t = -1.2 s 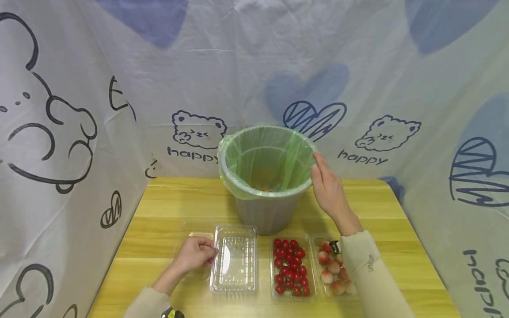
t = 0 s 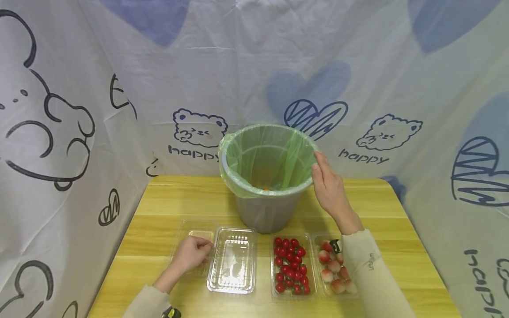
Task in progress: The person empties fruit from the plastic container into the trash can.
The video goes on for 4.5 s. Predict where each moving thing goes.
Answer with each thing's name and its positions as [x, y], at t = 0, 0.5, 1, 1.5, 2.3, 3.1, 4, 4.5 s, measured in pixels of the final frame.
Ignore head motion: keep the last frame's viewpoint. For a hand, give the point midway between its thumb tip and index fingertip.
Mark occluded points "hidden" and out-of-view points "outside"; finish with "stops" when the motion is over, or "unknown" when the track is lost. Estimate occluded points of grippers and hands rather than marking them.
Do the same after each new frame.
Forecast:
clear plastic cherry tomato container: [292, 266] [292, 266] [292, 266] [292, 266] [292, 266] [292, 266] [276, 262] [273, 263]
bunch of red cherry tomatoes: [290, 267] [290, 267] [290, 267] [290, 267] [290, 267] [291, 267] [276, 262] [273, 262]
left hand: [212, 242] [204, 238] [238, 234] [256, 250] [269, 255] [272, 257] [256, 250] [252, 248]

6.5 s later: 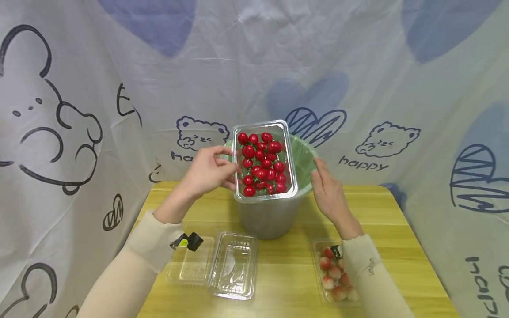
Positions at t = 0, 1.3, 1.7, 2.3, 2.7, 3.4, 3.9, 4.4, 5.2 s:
clear plastic cherry tomato container: [264, 162] [265, 146] [265, 147] [265, 146] [265, 145] [264, 143] stops
bunch of red cherry tomatoes: [262, 164] [265, 152] [263, 153] [263, 152] [263, 151] [262, 157] [263, 161] [262, 163] [271, 193]
left hand: [238, 162] [244, 150] [245, 150] [242, 153] [241, 152] [239, 147] stops

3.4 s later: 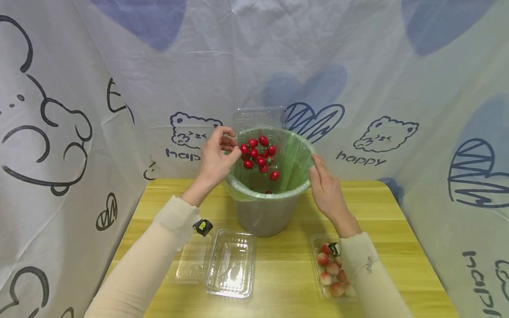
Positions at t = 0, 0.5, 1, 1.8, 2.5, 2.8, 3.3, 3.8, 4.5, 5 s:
clear plastic cherry tomato container: [261, 140] [261, 139] [261, 139] [262, 137] [259, 133] [261, 145] [260, 166] [264, 190] [270, 226] [273, 252]
bunch of red cherry tomatoes: [258, 155] [260, 158] [258, 161] [268, 191] stops
left hand: [235, 144] [235, 144] [234, 143] [235, 141] [233, 141] [233, 150] [230, 167] [234, 189] [241, 218] [245, 241]

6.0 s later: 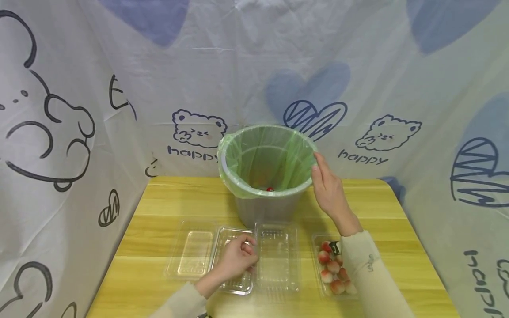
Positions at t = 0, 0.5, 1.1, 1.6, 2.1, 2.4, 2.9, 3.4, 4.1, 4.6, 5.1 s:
clear plastic cherry tomato container: [277, 258] [283, 263] [285, 265] [279, 266] stops
left hand: [255, 247] [260, 250] [262, 251] [258, 247] [257, 250] [239, 220] [199, 155] [218, 143] [226, 150] stops

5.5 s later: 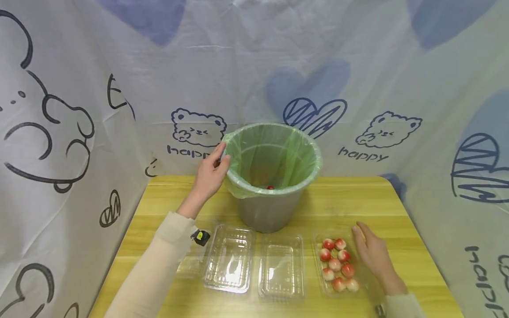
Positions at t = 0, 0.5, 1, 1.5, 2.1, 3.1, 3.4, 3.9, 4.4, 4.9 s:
clear plastic peach container: [338, 264] [338, 264] [338, 264] [338, 264] [337, 260] [351, 217] [352, 206] [353, 181] [342, 171] [324, 157]
bunch of small red-and-white peaches: [336, 265] [336, 265] [337, 265] [337, 265] [336, 261] [347, 217] [350, 206] [351, 184] [339, 173] [323, 160]
right hand: [350, 221] [349, 232] [344, 242] [343, 244] [347, 245] [360, 203] [365, 190] [368, 170] [357, 156] [342, 144]

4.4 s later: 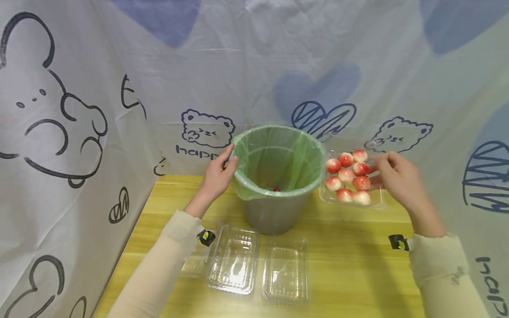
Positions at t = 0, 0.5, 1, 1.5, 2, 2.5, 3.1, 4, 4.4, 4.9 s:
clear plastic peach container: [352, 175] [334, 160] [314, 142] [304, 140] [299, 137] [298, 138] [299, 137] [315, 121] [331, 127] [350, 147]
bunch of small red-and-white peaches: [348, 177] [332, 163] [312, 147] [304, 146] [300, 140] [294, 143] [286, 154] [273, 187] stops
right hand: [365, 161] [351, 148] [332, 133] [319, 132] [315, 131] [311, 133] [312, 134] [330, 125] [350, 129] [365, 143]

